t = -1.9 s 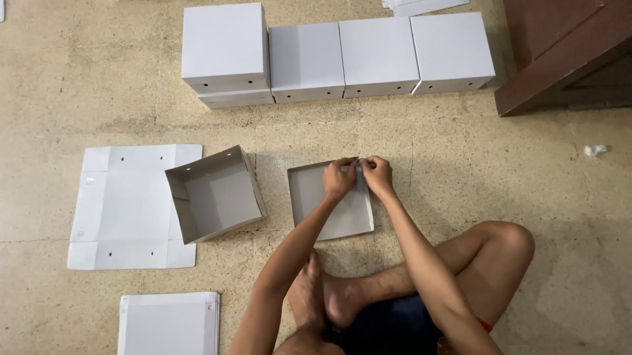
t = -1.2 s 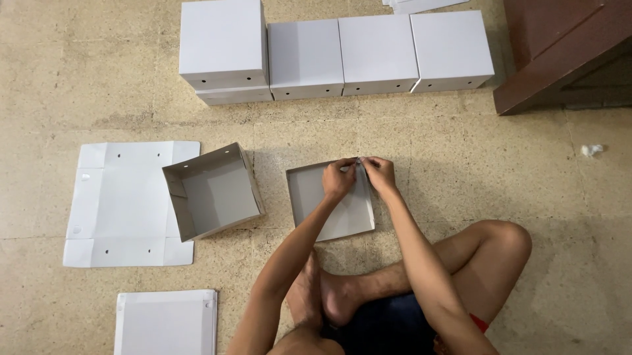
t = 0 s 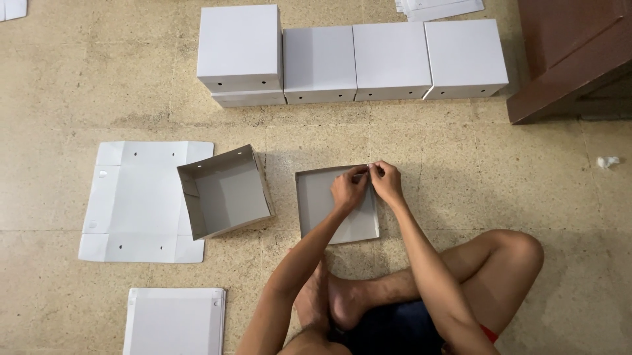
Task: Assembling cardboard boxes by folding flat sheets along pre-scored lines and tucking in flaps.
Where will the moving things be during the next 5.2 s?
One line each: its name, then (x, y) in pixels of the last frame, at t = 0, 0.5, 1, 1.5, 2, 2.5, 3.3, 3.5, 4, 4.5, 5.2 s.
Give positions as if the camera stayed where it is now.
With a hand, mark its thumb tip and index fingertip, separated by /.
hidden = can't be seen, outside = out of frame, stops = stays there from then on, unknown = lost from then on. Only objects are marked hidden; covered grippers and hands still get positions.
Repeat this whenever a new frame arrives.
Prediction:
shallow white cardboard box lid: (337, 205) (338, 206) (340, 203) (340, 203) (339, 205) (340, 204) (342, 198) (340, 195) (333, 190) (340, 192) (340, 194)
left hand: (366, 175)/(367, 169) (343, 176)/(347, 171) (297, 177)/(295, 174) (298, 177)/(299, 174) (294, 174)/(302, 160) (296, 173)/(305, 170) (298, 173)/(306, 179) (304, 171)/(300, 161) (305, 221)/(297, 226) (308, 230)/(303, 235) (307, 231)/(304, 236)
right hand: (371, 165)/(369, 169) (368, 167)/(369, 173) (367, 162)/(370, 164) (369, 167)/(367, 170) (367, 167)/(357, 159) (368, 166)/(361, 163) (369, 159)/(365, 168) (371, 159)/(368, 163) (370, 202)/(382, 204) (379, 219)/(385, 223) (380, 218)/(385, 228)

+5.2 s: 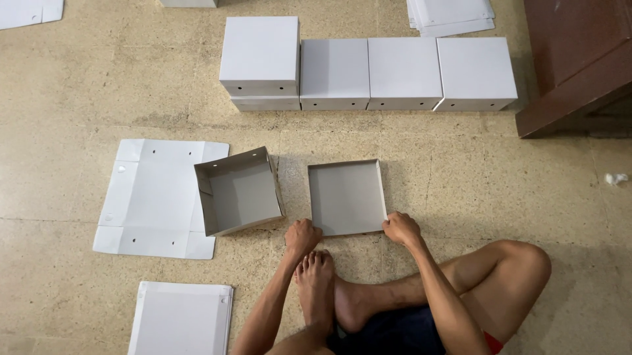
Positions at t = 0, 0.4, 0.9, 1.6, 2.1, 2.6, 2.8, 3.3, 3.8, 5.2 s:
shallow white cardboard box lid: (348, 197) (347, 194) (350, 181) (354, 189) (351, 180) (342, 182) (335, 183) (341, 178) (342, 183) (408, 210)
left hand: (314, 232)/(311, 237) (312, 223)/(307, 214) (313, 209)/(312, 196) (318, 199)/(297, 185) (333, 215)/(324, 203) (316, 211)/(290, 204) (321, 215)/(297, 205) (324, 219)/(311, 205) (320, 216)/(315, 215) (379, 249)/(386, 250)
right hand: (386, 222)/(391, 233) (387, 213)/(393, 212) (389, 204)/(392, 194) (399, 209)/(407, 185) (387, 210)/(388, 205) (371, 237)/(371, 238) (386, 217)/(397, 202) (378, 206)/(384, 195) (378, 207)/(387, 207) (393, 209)/(376, 212)

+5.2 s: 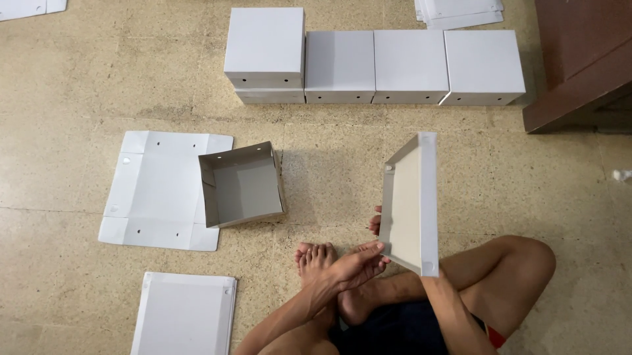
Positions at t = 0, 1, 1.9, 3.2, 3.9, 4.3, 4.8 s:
shallow white cardboard box lid: (411, 205) (381, 225) (421, 225) (418, 229) (377, 244) (359, 211) (344, 178)
deep cardboard box base with holes: (242, 184) (269, 192) (346, 188) (349, 186) (348, 180) stops
left hand: (381, 244)/(388, 245) (311, 217)/(313, 198) (378, 220)/(387, 205) (374, 221)/(377, 202) (334, 248)/(327, 235) (322, 218)/(310, 207) (309, 184)/(297, 179)
right hand: (395, 204)/(379, 207) (413, 218)/(394, 228) (451, 225)/(440, 231) (447, 221)/(437, 230) (415, 237)/(408, 243) (406, 205)/(398, 213) (384, 169)/(384, 173)

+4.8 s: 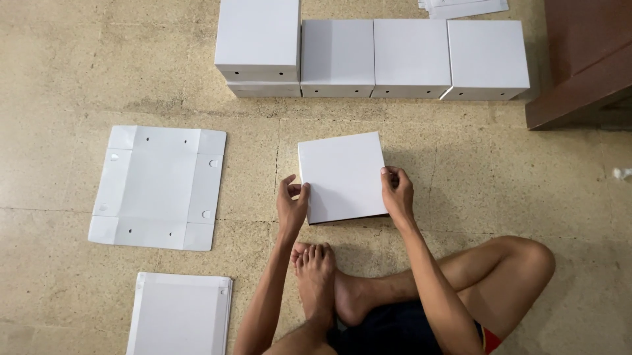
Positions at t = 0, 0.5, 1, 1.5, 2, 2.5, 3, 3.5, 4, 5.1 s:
shallow white cardboard box lid: (343, 177) (344, 175) (342, 183) (344, 186) (344, 188) (346, 188) (346, 187) (347, 190) (349, 189) (374, 201)
deep cardboard box base with holes: (346, 219) (346, 219) (346, 219) (346, 219) hidden hidden hidden hidden hidden (378, 249)
left hand: (307, 184)/(294, 177) (308, 180)/(302, 174) (305, 194)/(297, 191) (308, 221)/(311, 227) (309, 224)/(306, 231) (317, 225)/(310, 227) (309, 174)/(295, 170) (307, 156)/(308, 153) (316, 183)/(306, 182) (342, 227)/(334, 220)
right hand: (385, 169)/(384, 171) (386, 166)/(386, 168) (385, 188)/(384, 190) (387, 209)/(384, 218) (385, 211)/(385, 218) (391, 210)/(388, 220) (387, 185)/(396, 181) (363, 165)/(374, 143) (376, 204)/(389, 184) (421, 226)/(415, 219)

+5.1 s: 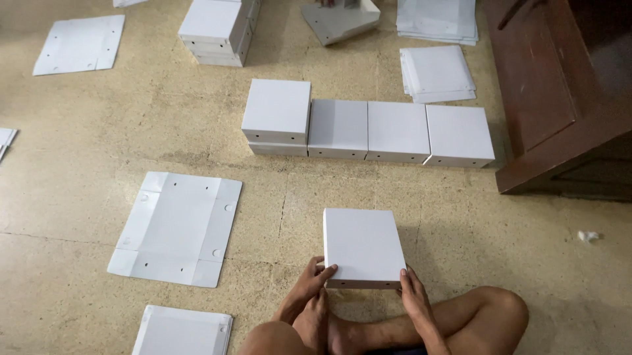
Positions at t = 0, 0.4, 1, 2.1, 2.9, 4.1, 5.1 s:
shallow white cardboard box lid: (363, 245) (366, 242) (361, 205) (341, 118) stops
deep cardboard box base with holes: (363, 282) (365, 281) (359, 242) (340, 149) (339, 143) stops
left hand: (335, 265)/(329, 260) (339, 266)/(331, 258) (327, 226)/(324, 220) (313, 134)/(308, 150) (321, 219)/(311, 204) (309, 259)/(309, 242) (294, 267)/(298, 250)
right hand: (404, 269)/(401, 264) (408, 266)/(404, 258) (399, 235)/(396, 227) (369, 135)/(372, 134) (364, 201)/(373, 189) (367, 248)/(374, 233) (367, 253)/(374, 239)

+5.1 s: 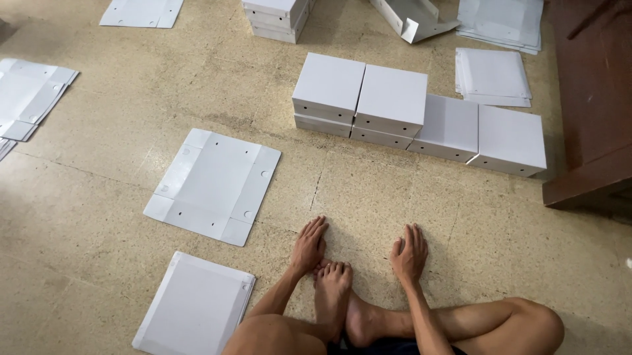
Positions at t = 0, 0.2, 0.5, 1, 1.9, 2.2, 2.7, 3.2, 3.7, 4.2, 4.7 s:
flat die-cut cardboard sheet: (212, 185) (212, 185) (212, 185) (212, 185) (212, 185) (212, 185) (212, 185) (208, 183) (182, 185) (168, 242) (220, 185)
left hand: (322, 240)/(328, 225) (321, 239)/(328, 225) (319, 242)/(325, 227) (270, 214)/(272, 207) (228, 224)/(215, 221) (234, 223)/(219, 219) (234, 223)/(215, 215) (234, 223)/(216, 215) (231, 223)/(214, 217) (238, 230)/(219, 223) (230, 221)/(205, 217)
right hand: (398, 239)/(407, 227) (398, 239)/(406, 226) (399, 238)/(407, 226) (390, 223)/(392, 213) (274, 185)/(276, 162) (259, 177)/(269, 154) (256, 175)/(269, 150) (260, 175)/(265, 147) (230, 176)/(225, 173) (251, 257)/(219, 258) (326, 187)/(317, 176)

